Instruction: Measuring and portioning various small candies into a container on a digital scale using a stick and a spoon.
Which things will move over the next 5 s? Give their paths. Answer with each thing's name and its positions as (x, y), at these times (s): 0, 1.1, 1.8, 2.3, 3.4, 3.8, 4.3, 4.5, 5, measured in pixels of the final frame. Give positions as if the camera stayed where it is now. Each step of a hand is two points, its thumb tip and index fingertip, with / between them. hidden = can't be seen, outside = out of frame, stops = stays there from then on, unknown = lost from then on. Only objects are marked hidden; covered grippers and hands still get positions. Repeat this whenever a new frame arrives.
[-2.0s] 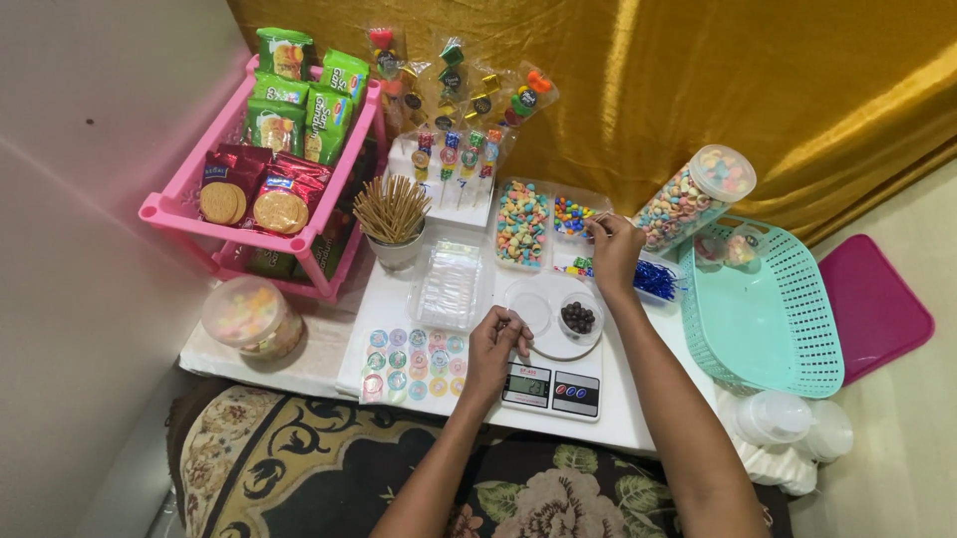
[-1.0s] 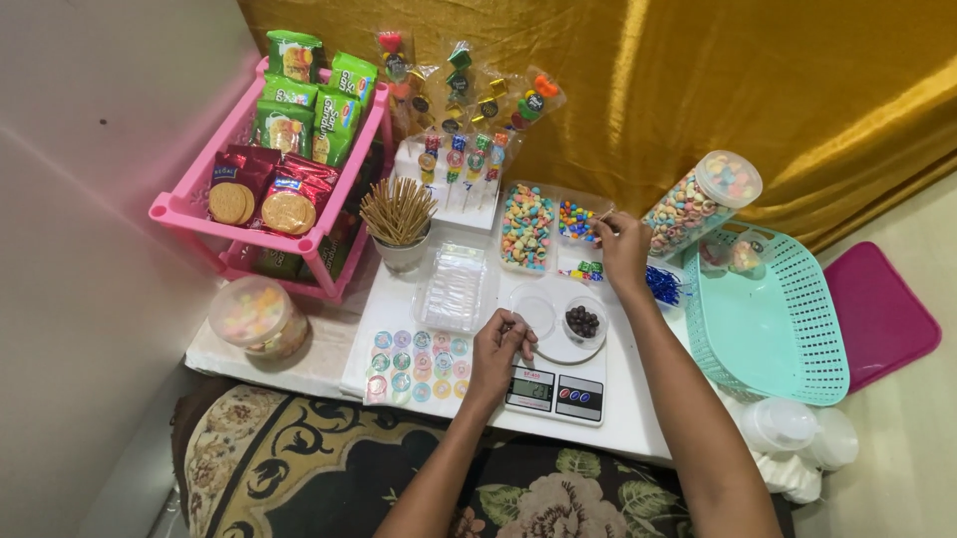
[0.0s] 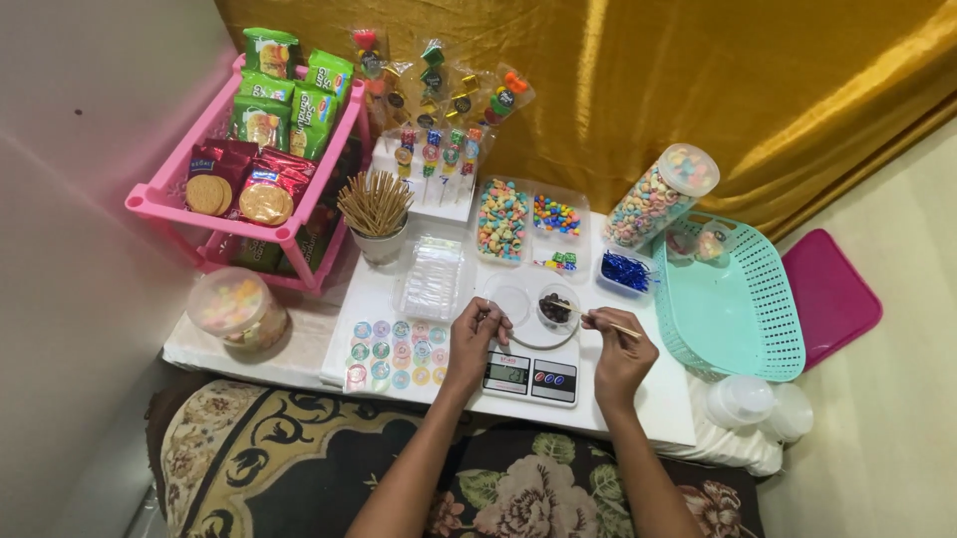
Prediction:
pair of thin wooden sticks: (595, 318) (594, 322) (608, 243) (589, 204) (596, 215) (598, 220) (595, 224) (595, 225) (588, 226)
right hand: (600, 312)/(591, 319) (601, 316)/(587, 319) (607, 237)/(597, 238) (578, 208)/(574, 213) (601, 210)/(589, 210) (599, 211)/(587, 213) (594, 218)/(581, 219) (595, 220)/(584, 221) (586, 225)/(576, 225)

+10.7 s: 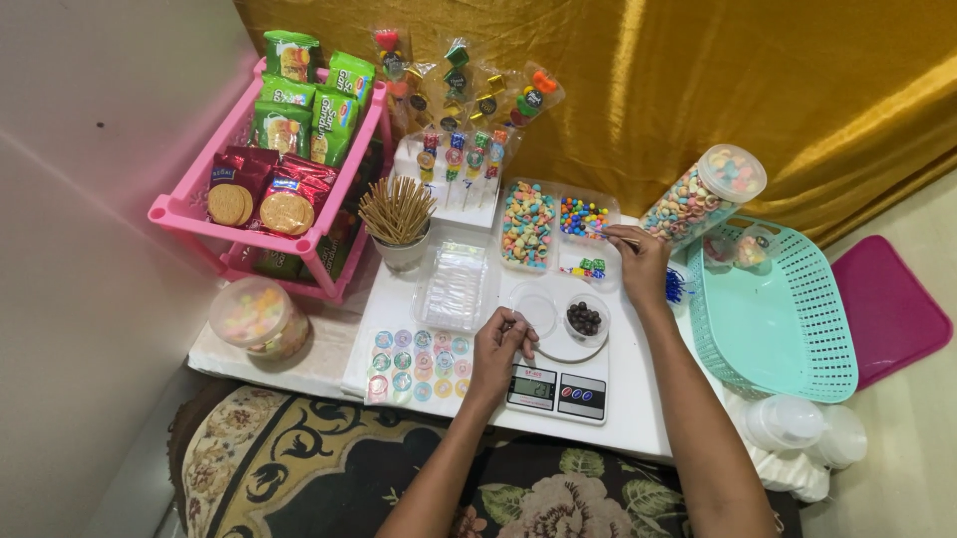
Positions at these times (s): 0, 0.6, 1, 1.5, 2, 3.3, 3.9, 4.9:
pair of thin wooden sticks: (616, 238) (656, 259) (645, 355) (650, 344) (657, 299) (626, 228) (644, 353) (654, 367)
right hand: (608, 238)/(601, 230) (652, 257)/(641, 253) (639, 344)/(627, 338) (656, 346)/(641, 339) (649, 295)/(643, 290) (621, 229)/(619, 217) (641, 352)/(633, 348) (656, 362)/(641, 351)

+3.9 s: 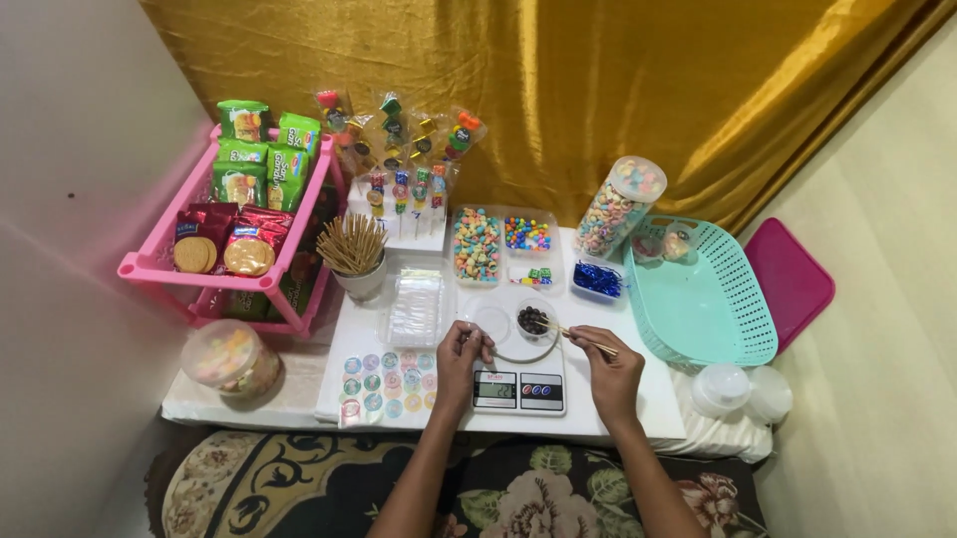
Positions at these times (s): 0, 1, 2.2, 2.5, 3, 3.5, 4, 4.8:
pair of thin wooden sticks: (580, 338) (590, 348) (540, 235) (554, 234) (538, 236) (542, 241) (541, 241) (572, 321)
right hand: (578, 338)/(570, 335) (590, 343)/(577, 336) (547, 236)/(536, 233) (558, 236)/(543, 233) (532, 236)/(521, 237) (537, 241)/(524, 241) (537, 242)/(525, 238) (584, 318)/(571, 323)

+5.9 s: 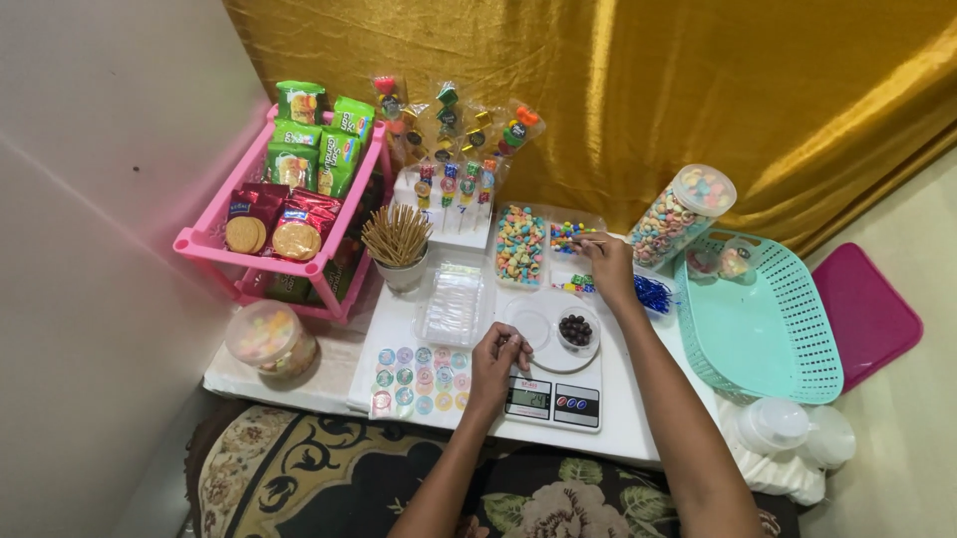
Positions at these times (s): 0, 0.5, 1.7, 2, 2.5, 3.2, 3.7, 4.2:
pair of thin wooden sticks: (583, 241) (606, 238) (598, 230) (617, 240) (615, 236) (620, 246) (657, 364) (629, 350)
right hand: (582, 243)/(570, 237) (607, 237)/(594, 231) (598, 226)/(586, 228) (614, 231)/(605, 245) (619, 231)/(604, 231) (622, 242)/(608, 240) (661, 373)/(649, 362) (638, 376)/(620, 354)

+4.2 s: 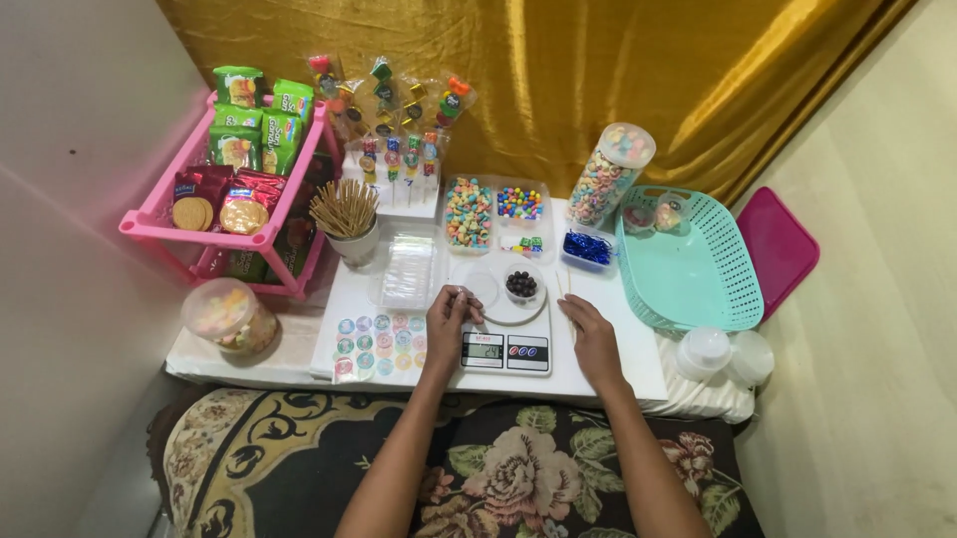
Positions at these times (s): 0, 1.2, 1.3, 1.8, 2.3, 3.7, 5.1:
left hand: (462, 292)/(471, 298) (380, 359)/(387, 345) (367, 361)/(369, 342) (360, 339)/(355, 323) (360, 337)/(362, 334) (360, 332)/(356, 316) (397, 352)/(410, 331)
right hand: (575, 319)/(558, 301) (587, 325)/(570, 301) (587, 326)/(569, 303) (581, 334)/(577, 315) (583, 340)/(580, 318) (578, 347)/(575, 322) (584, 346)/(581, 326)

